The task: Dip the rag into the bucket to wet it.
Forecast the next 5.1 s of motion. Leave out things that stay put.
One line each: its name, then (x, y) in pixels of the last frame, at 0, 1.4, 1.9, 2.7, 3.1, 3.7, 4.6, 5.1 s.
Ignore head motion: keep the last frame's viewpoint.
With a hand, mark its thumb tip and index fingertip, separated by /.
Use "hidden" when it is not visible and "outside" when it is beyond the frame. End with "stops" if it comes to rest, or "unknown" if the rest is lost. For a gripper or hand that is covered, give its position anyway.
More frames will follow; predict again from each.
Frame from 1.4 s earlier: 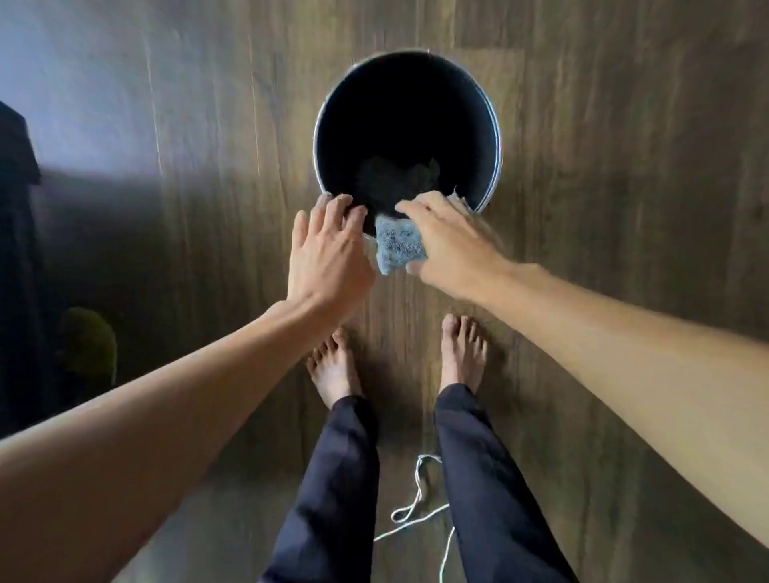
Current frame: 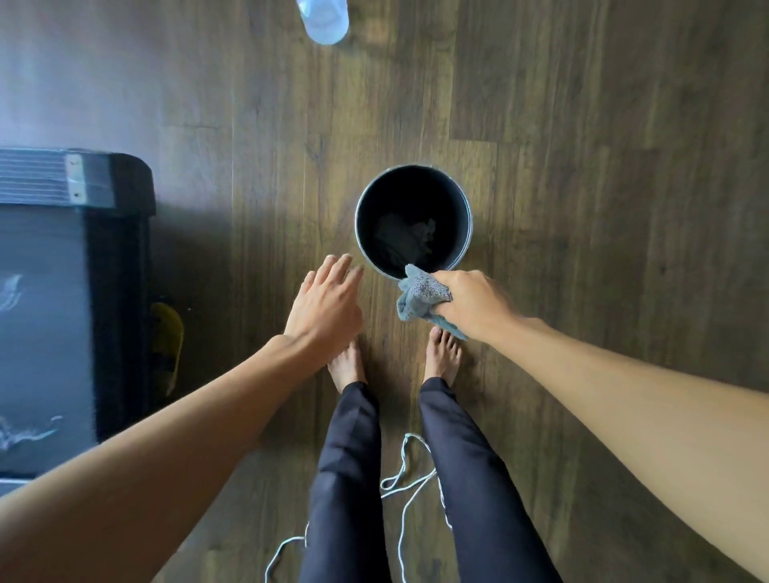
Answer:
gray-blue rag: (423, 298) hidden hidden hidden hidden hidden outside outside

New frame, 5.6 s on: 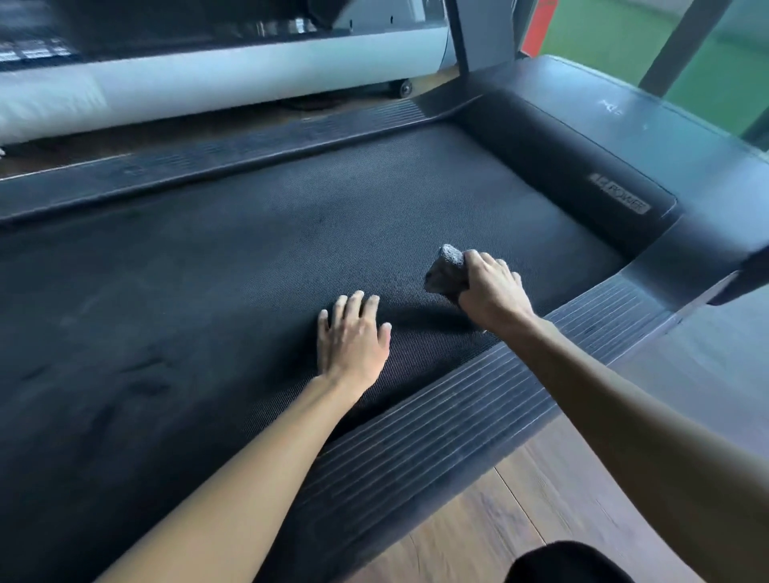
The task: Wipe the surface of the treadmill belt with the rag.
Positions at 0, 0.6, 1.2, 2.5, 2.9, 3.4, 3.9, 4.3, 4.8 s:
gray-blue rag: (449, 274) (537, 244) (537, 238) (554, 255) (548, 227) (518, 205) (489, 183) (497, 184) (488, 173)
left hand: (385, 321)/(373, 291) (442, 276)/(434, 253) (456, 242)/(439, 221) (459, 242)/(441, 220) (458, 243)/(440, 221) (424, 210)/(409, 193) (412, 199)/(391, 176) stops
right hand: (468, 290)/(466, 271) (551, 254)/(552, 232) (507, 236)/(521, 219) (518, 269)/(518, 245) (516, 227)/(523, 212) (486, 201)/(496, 187) (458, 178)/(468, 164) (471, 184)/(476, 168) (463, 175)/(469, 160)

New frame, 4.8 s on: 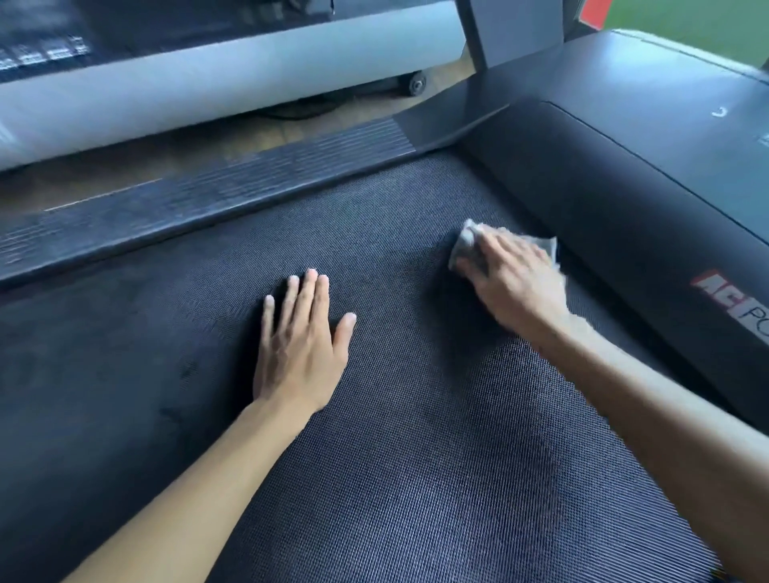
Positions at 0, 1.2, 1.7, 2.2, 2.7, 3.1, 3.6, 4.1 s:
gray-blue rag: (501, 256) (443, 190) (468, 226) (470, 261) (499, 303) (488, 377) (490, 427) (492, 513)
left hand: (347, 313)/(318, 271) (346, 314)/(317, 277) (347, 312)/(318, 275) (338, 311)/(319, 275) (331, 312)/(316, 274) (312, 366)/(300, 321) (248, 513)/(242, 435) (232, 523)/(221, 453)
right hand: (456, 262)/(471, 230) (400, 183)/(417, 173) (426, 222)/(439, 193) (421, 260)/(433, 230) (440, 298)/(456, 261) (433, 382)/(439, 330) (433, 440)/(436, 375) (434, 549)/(431, 460)

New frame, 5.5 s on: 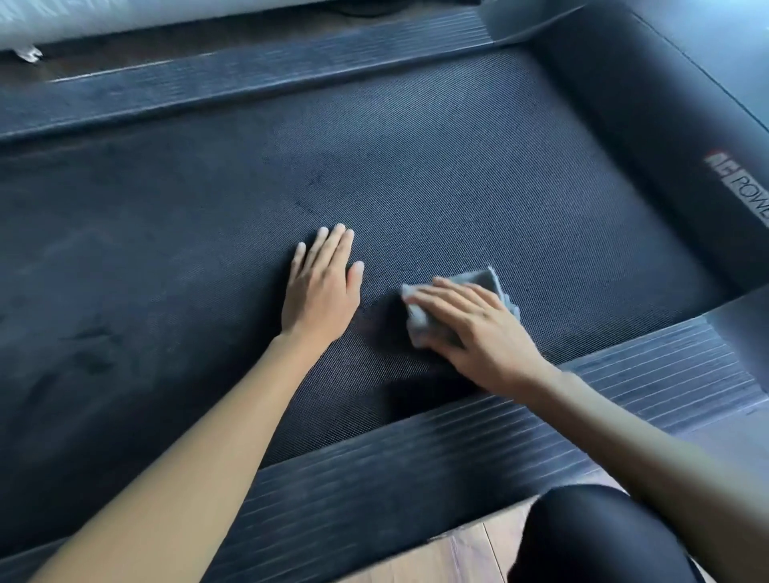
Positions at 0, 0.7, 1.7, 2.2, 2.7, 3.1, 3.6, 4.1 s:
gray-blue rag: (458, 310) (423, 283) (372, 239) (336, 195) (317, 156) (376, 126) (340, 157) (302, 127)
left hand: (358, 262)/(347, 231) (303, 262)/(288, 228) (276, 223)/(249, 199) stops
right hand: (424, 339)/(411, 296) (389, 307)/(384, 267) (337, 266)/(332, 230) (306, 219)/(301, 187) (287, 171)/(284, 140) (338, 129)/(347, 106) (308, 164)/(312, 137) (276, 132)/(275, 108)

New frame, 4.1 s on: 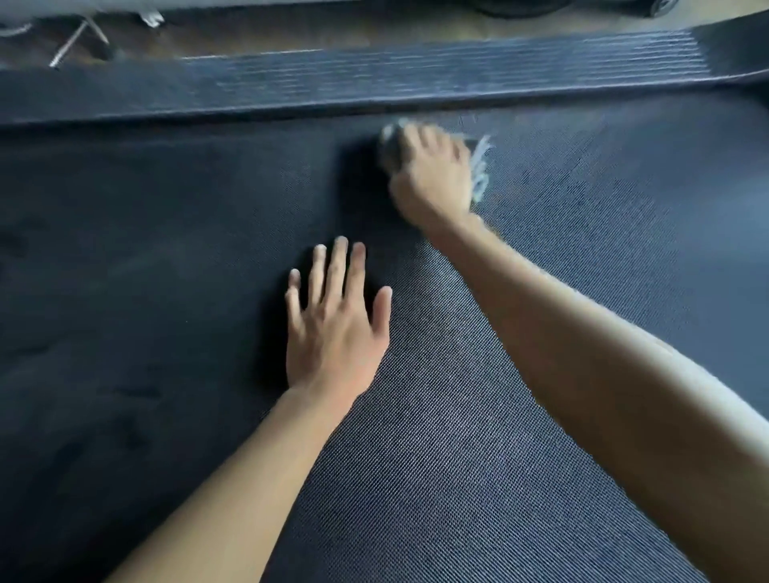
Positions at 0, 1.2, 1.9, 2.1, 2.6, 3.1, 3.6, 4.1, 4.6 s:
gray-blue rag: (433, 160) (423, 160) (499, 341) (579, 301) (414, 409) (382, 460) (330, 497) (291, 532) (300, 544)
left hand: (379, 288)/(350, 247) (382, 287)/(351, 247) (369, 287)/(354, 243) (362, 298)/(352, 248) (336, 318)/(332, 267) (304, 345)/(308, 291) (294, 344)/(303, 291) stops
right hand: (400, 163)/(405, 131) (375, 154)/(384, 128) (445, 342)/(454, 284) (519, 277)/(549, 240) (365, 432)/(367, 368) (344, 494)/(333, 416) (294, 538)/(277, 461) (245, 582)/(228, 505) outside/(240, 506)

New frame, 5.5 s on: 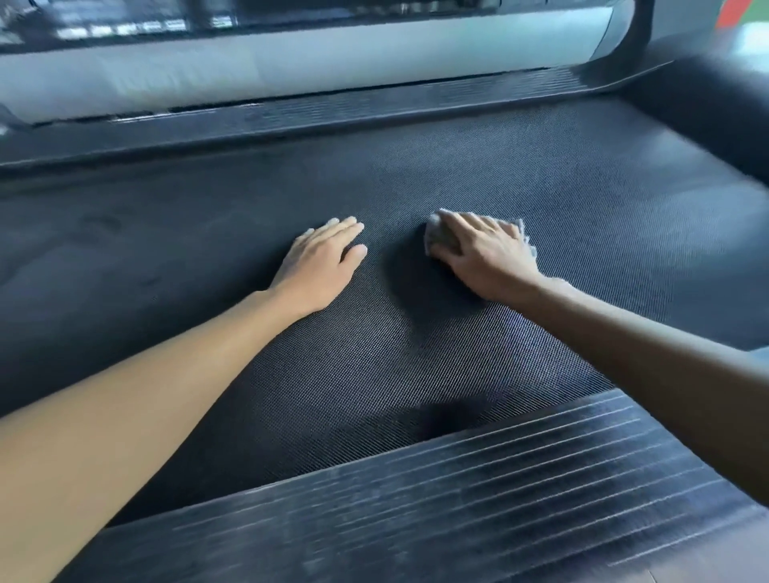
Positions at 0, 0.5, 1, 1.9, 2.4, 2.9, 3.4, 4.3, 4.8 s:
gray-blue rag: (478, 243) (350, 306) (354, 246) (416, 172) (354, 174) (343, 158) (333, 150) (306, 256) (300, 217)
left hand: (361, 245)/(361, 219) (278, 217)/(274, 201) (277, 224)/(272, 201) (277, 212)/(266, 189) (265, 184)/(252, 163) (266, 185)/(253, 162) (266, 188)/(251, 167) (233, 232)/(232, 207) (194, 259)/(197, 231)
right hand: (430, 245)/(436, 213) (326, 337)/(304, 297) (313, 264)/(306, 231) (378, 170)/(386, 150) (324, 184)/(323, 160) (313, 157)/(316, 139) (309, 150)/(307, 137) (260, 274)/(263, 241) (254, 227)/(257, 195)

